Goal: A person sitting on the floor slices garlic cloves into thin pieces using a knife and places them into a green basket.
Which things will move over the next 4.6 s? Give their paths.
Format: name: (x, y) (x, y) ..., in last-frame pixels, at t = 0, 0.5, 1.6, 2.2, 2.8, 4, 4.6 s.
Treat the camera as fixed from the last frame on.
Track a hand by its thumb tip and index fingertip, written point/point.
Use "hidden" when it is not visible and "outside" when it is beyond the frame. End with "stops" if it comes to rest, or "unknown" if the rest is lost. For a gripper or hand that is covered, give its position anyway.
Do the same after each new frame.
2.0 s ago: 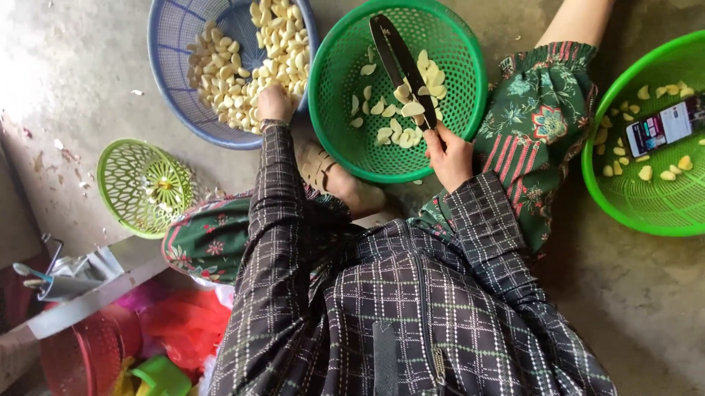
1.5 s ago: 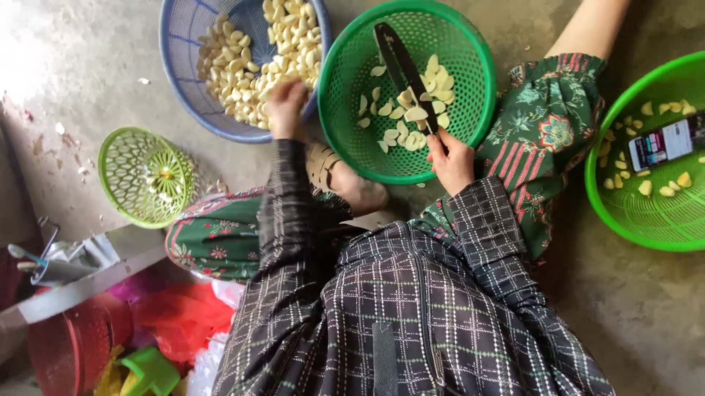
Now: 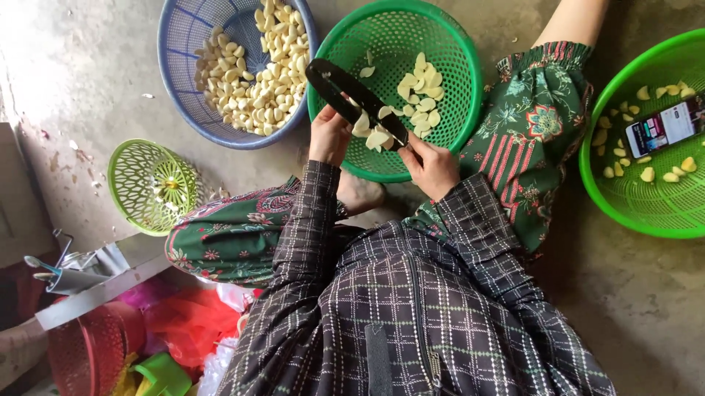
black slicing knife: (361, 103) (373, 91) (369, 101) (373, 99) (393, 91) (365, 94) (370, 91)
peeled garlic clove: (349, 101) (365, 96) hidden hidden hidden hidden hidden
left hand: (349, 103)/(346, 101) (357, 101)/(349, 87) (347, 90)/(338, 84) (355, 92)/(339, 82) (306, 70)/(299, 64) (353, 91)/(351, 88) (346, 94)/(340, 77)
right hand: (402, 149)/(408, 132) (404, 142)/(415, 125) (403, 146)/(412, 128) (406, 145)/(415, 126) (416, 142)/(415, 132) (402, 146)/(411, 124) (404, 145)/(413, 123)

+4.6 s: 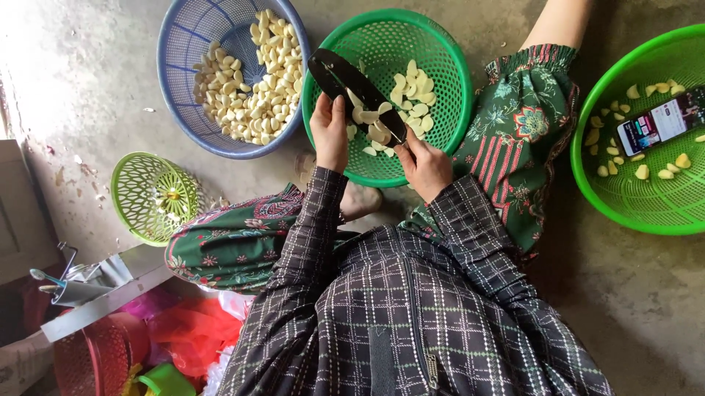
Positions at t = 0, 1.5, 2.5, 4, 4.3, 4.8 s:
black slicing knife: (362, 97) (361, 106) (371, 103) (350, 104) (364, 90) (357, 103)
peeled garlic clove: hidden hidden hidden (344, 107) (361, 114) (350, 105)
left hand: (339, 101)/(333, 85) (340, 99)/(322, 84) (349, 105)/(336, 90) (340, 109)/(336, 102) (360, 120)/(359, 113) (342, 106)/(333, 92)
right hand: (397, 148)/(405, 127) (394, 152)/(403, 132) (397, 147)/(397, 147) (390, 152)/(394, 132) (397, 140)/(402, 125) (392, 149)/(401, 128)

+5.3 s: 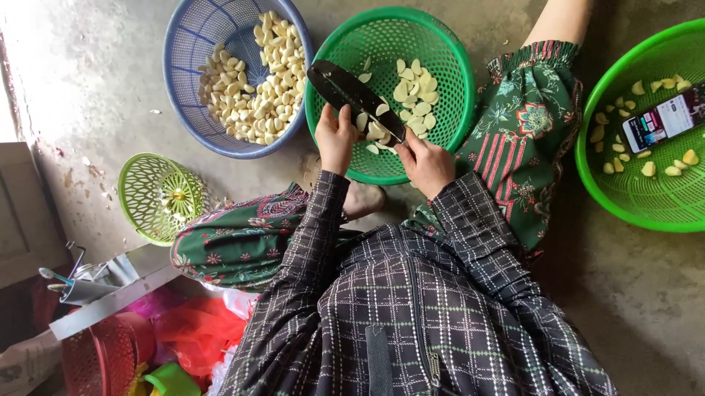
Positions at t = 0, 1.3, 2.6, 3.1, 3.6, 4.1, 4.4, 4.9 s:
black slicing knife: (360, 102) (361, 108) (360, 110) (364, 112) (393, 105) (377, 103) (347, 111) (360, 100)
peeled garlic clove: hidden hidden hidden hidden hidden hidden (328, 106) (358, 108)
left hand: (345, 108)/(330, 101) (340, 98)/(330, 89) (343, 103)/(325, 99) (349, 105)/(331, 101) (286, 100)/(283, 87) (293, 88)/(285, 82) (329, 104)/(328, 100) (352, 113)/(350, 107)
right hand: (396, 147)/(405, 128) (396, 152)/(404, 132) (396, 152)/(405, 132) (397, 153)/(405, 134) (409, 144)/(405, 158) (404, 147)/(403, 150) (391, 153)/(391, 134) (396, 146)/(403, 130)

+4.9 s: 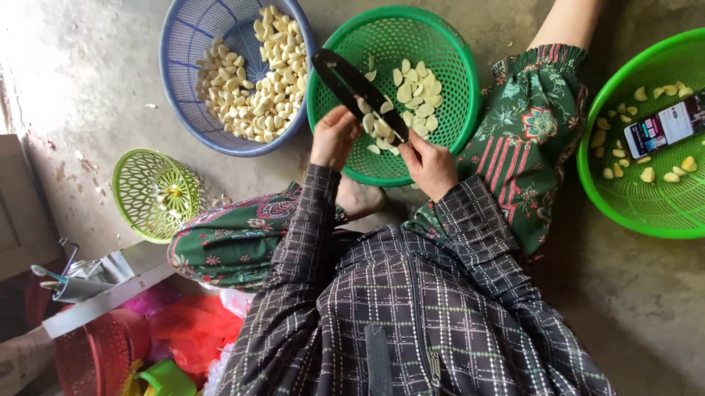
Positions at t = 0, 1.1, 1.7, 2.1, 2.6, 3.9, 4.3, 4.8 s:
black slicing knife: (365, 98) (364, 102) (364, 105) (363, 108) (362, 112) (385, 102) (369, 104) (372, 92)
peeled garlic clove: hidden hidden hidden hidden hidden hidden (317, 99) (355, 109)
left hand: (355, 111)/(354, 105) (350, 104)/(346, 94) (346, 101)/(329, 93) (345, 104)/(332, 92) (340, 101)/(332, 98) (270, 110)/(266, 109) (311, 105)/(309, 83) (348, 114)/(350, 99)
right hand: (400, 146)/(407, 129) (401, 148)/(409, 130) (399, 150)/(409, 131) (399, 152)/(407, 133) (398, 153)/(407, 133) (410, 149)/(405, 150) (401, 153)/(396, 146) (400, 148)/(395, 142)

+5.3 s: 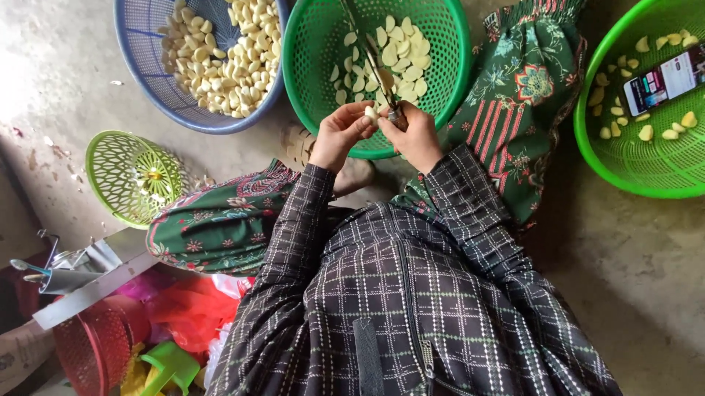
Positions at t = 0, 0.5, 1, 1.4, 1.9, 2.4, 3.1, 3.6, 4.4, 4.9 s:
black slicing knife: (372, 57) (378, 71) (343, 109) (355, 77) (345, 83) (363, 57) (354, 71) (352, 77) (374, 67) (372, 75)
peeled garlic clove: (370, 112) (358, 110) (350, 100) (344, 93) (339, 84) (361, 86) (349, 74) hidden hidden hidden
left hand: (370, 118)/(369, 102) (354, 112)/(358, 98) (337, 100)/(338, 89) (338, 99)/(340, 84) (334, 87)/(335, 79) (354, 86)/(355, 80) (334, 64)/(318, 57) (333, 66)/(322, 55) (335, 90)/(339, 72) (260, 79)/(256, 75)
right hand: (381, 122)/(384, 117) (395, 132)/(405, 138) (388, 158)/(397, 154) (389, 134)/(392, 117) (388, 132)/(390, 105) (399, 112)/(401, 89) (392, 121)/(400, 93) (391, 126)/(398, 97) (407, 120)/(407, 101) (405, 125)/(407, 106)

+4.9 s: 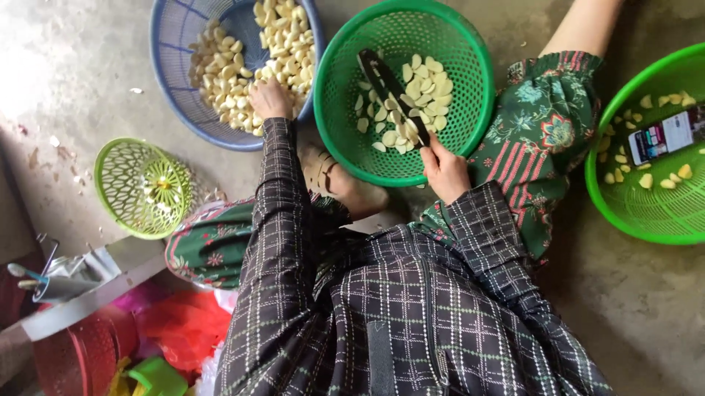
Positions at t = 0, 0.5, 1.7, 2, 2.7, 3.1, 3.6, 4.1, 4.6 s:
black slicing knife: (398, 101) (394, 98) (377, 96) (369, 106) (376, 100) (376, 103) (374, 107) (372, 108) (378, 109)
peeled garlic clove: hidden hidden (371, 105) (362, 116) (360, 94) (361, 99) hidden hidden hidden
left hand: (282, 91)/(277, 87) (287, 74)/(284, 63) (362, 110)/(360, 105) (352, 97)/(350, 94) (352, 96)/(354, 91) (353, 97)/(348, 85) (355, 95)/(326, 76) (352, 96)/(322, 79) (363, 100)/(343, 87)
right hand: (425, 151)/(427, 133) (423, 149)/(425, 131) (410, 146)/(413, 123) (405, 154)/(409, 131) (410, 149)/(416, 125) (408, 151)/(416, 126) (406, 153)/(413, 128) (404, 154)/(411, 128) (413, 154)/(418, 132)

